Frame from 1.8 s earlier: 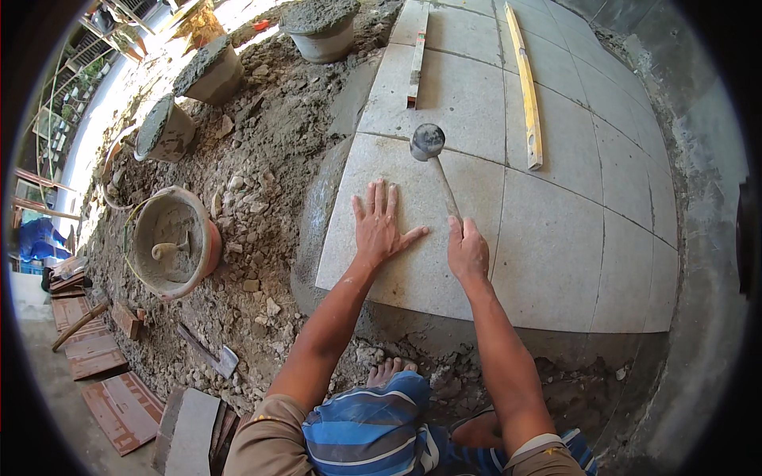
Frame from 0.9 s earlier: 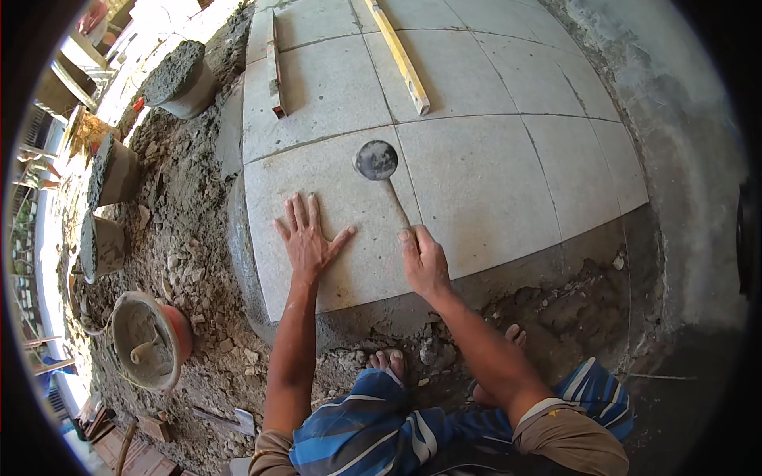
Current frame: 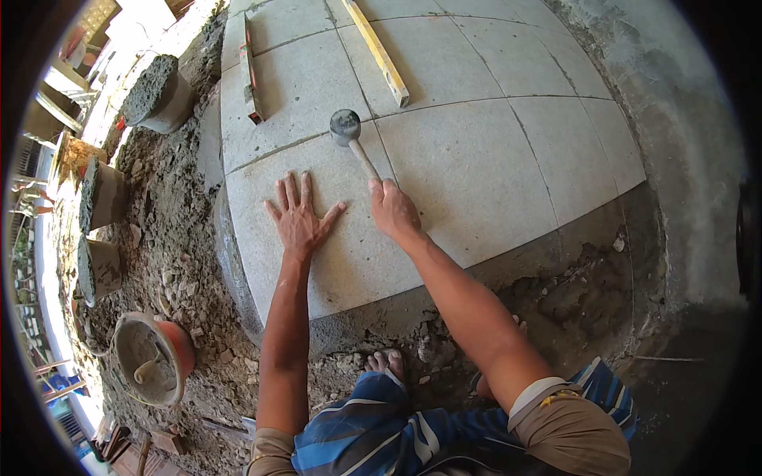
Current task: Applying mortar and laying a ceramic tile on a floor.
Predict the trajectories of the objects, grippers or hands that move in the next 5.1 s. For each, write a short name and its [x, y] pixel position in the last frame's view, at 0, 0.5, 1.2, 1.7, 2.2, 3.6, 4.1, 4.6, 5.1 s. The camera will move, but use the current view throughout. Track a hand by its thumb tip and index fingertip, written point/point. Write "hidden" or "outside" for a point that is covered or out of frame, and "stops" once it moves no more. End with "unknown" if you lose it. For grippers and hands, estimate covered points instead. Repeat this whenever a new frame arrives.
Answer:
rubber mallet with wooden handle: [350, 136] [353, 138] [391, 169] [392, 197] [383, 202] [416, 267] [402, 160] [364, 157] [389, 145]
left hand: [345, 207]/[305, 174] [344, 206]/[303, 173] [344, 204]/[302, 173] [332, 232]/[288, 209] [333, 230]/[293, 214] [338, 230]/[304, 202] [354, 230]/[318, 193] unknown
right hand: [371, 181]/[379, 194] [375, 187]/[385, 197] [414, 239]/[414, 247] [421, 260]/[421, 268] [413, 260]/[421, 263] [425, 305]/[432, 301] [418, 232]/[421, 233] [399, 222]/[407, 227] [425, 216]/[431, 225]

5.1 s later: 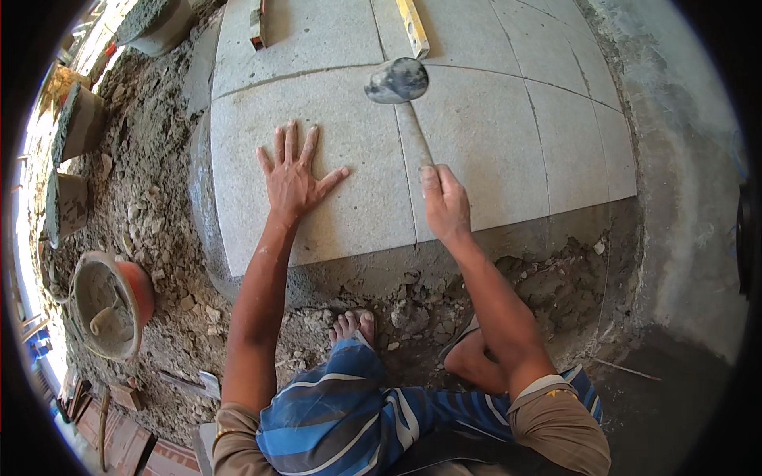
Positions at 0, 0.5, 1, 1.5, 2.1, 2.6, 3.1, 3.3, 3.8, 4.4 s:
rubber mallet with wooden handle: [401, 92] [404, 169] [364, 88] [374, 42] [374, 33] [404, 83] [403, 74] [392, 93] [440, 190] [412, 210]
right hand: [427, 172]/[428, 184] [447, 218]/[458, 218] [397, 137]/[410, 150] [396, 101]/[404, 121] [402, 78]/[411, 89] [429, 150]/[430, 158] [421, 145]/[423, 158] [418, 151]/[425, 164] [450, 247]/[446, 257] [429, 258]/[435, 262]

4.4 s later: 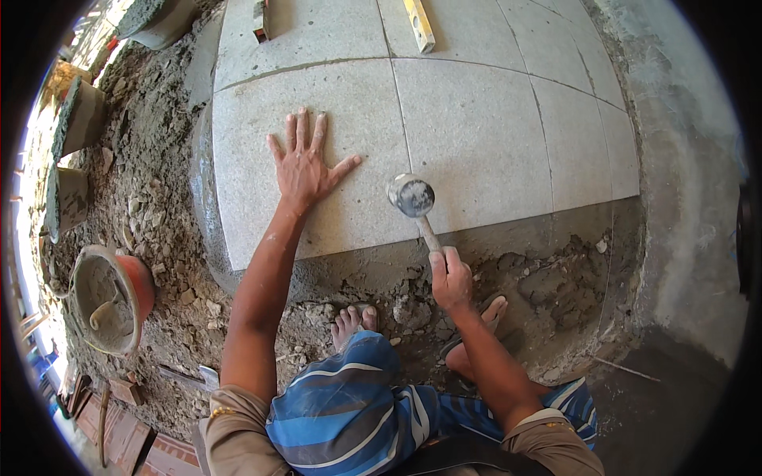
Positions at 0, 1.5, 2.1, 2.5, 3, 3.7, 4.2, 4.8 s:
rubber mallet with wooden handle: [416, 205] [312, 30] [287, 63] [368, 87] [425, 83] [496, 132] [398, 109] [353, 121]
right hand: [433, 253]/[439, 257] [330, 111]/[339, 119] [329, 119]/[342, 124] [385, 153]/[392, 157] [411, 184]/[403, 196] [475, 205]/[465, 204] [427, 175]/[428, 185] [389, 173]/[403, 181]

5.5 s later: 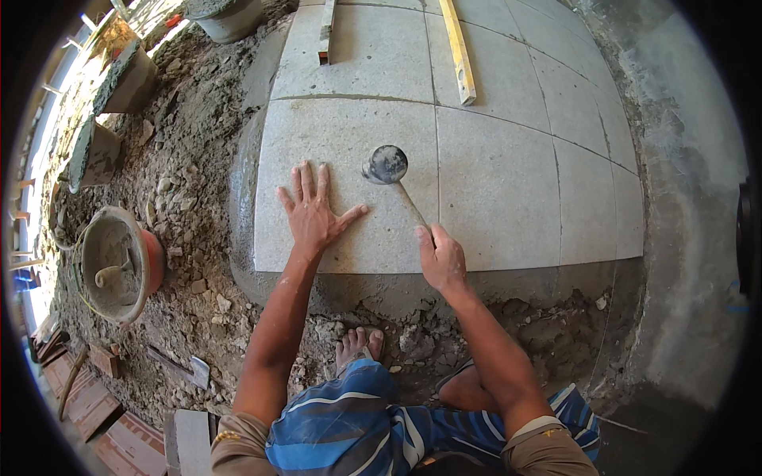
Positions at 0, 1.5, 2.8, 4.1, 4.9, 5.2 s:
rubber mallet with wooden handle: [391, 174] [433, 63] [348, 125] [484, 159] stops
gray spirit level with red and green vial: [327, 21] [327, 21] [327, 21] [327, 21] [252, 110] [250, 180]
left hand: [364, 210]/[318, 166] [422, 131]/[396, 95] [372, 221]/[324, 190] [344, 61]/[308, 53] [240, 238]/[229, 229] [267, 311]/[249, 302]
right hand: [420, 229]/[429, 240] [449, 107]/[452, 122] [385, 194]/[390, 200] [508, 212]/[521, 203] [501, 209]/[520, 196] [503, 205]/[521, 195]

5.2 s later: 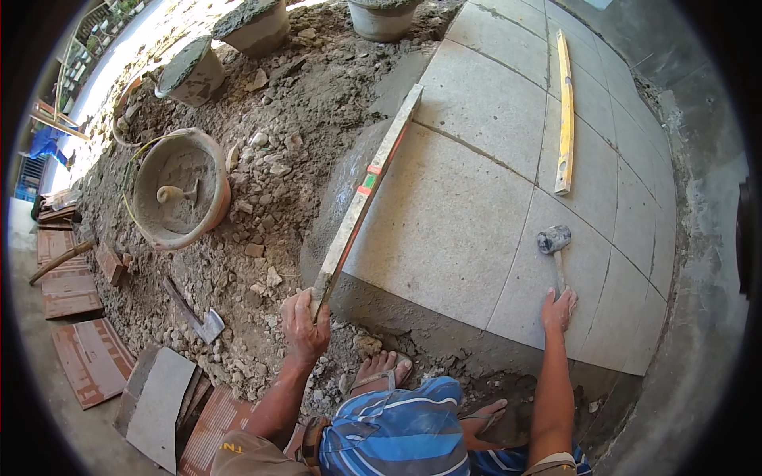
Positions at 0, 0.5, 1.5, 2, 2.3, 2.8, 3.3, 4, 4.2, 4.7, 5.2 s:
rubber mallet with wooden handle: [555, 246] [555, 246] [555, 246] [555, 246] [554, 247] [440, 261] [445, 249] [452, 263] [436, 258] [466, 262] [479, 273]
left hand: [322, 304]/[310, 289] [333, 319]/[303, 293] [260, 222]/[245, 210] [260, 217]/[246, 205] [360, 287]/[352, 260] [420, 326]/[400, 284] [425, 325]/[401, 283] [425, 320]/[399, 284] [425, 319]/[399, 282] [434, 314]/[407, 276] [446, 284]/[435, 228]
right hand: [551, 291]/[568, 287] [555, 294]/[572, 292] [562, 308]/[580, 308] [564, 301]/[578, 301] [552, 297]/[550, 304] [451, 306]/[451, 306] [450, 298]/[451, 302] [448, 311]/[450, 315] [442, 311]/[446, 315] [471, 318]/[467, 328] [479, 330]/[475, 340]

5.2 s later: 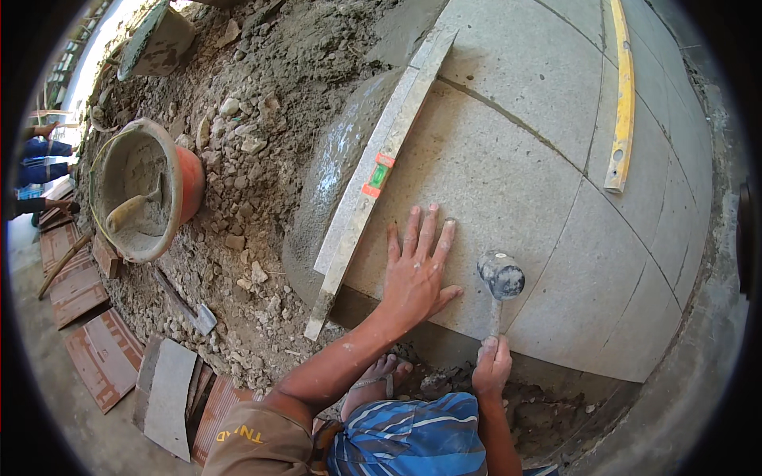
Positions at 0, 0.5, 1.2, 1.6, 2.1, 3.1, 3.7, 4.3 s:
rubber mallet with wooden handle: [500, 284] [499, 290] [500, 276] [497, 166] [472, 161] [522, 280] [479, 307] [577, 250]
left hand: [458, 292]/[451, 224] [458, 297]/[446, 225] [467, 270]/[445, 198] [471, 264]/[441, 193] [470, 266]/[442, 194] [463, 265]/[441, 194] [459, 261]/[448, 193] [501, 233]/[492, 170]
right hand: [490, 340]/[485, 346] [488, 345]/[485, 351] [492, 330]/[490, 335] [500, 245]/[497, 252] [483, 235]/[487, 247] [495, 340]/[488, 337] [459, 362]/[452, 363] [536, 312]/[527, 312]

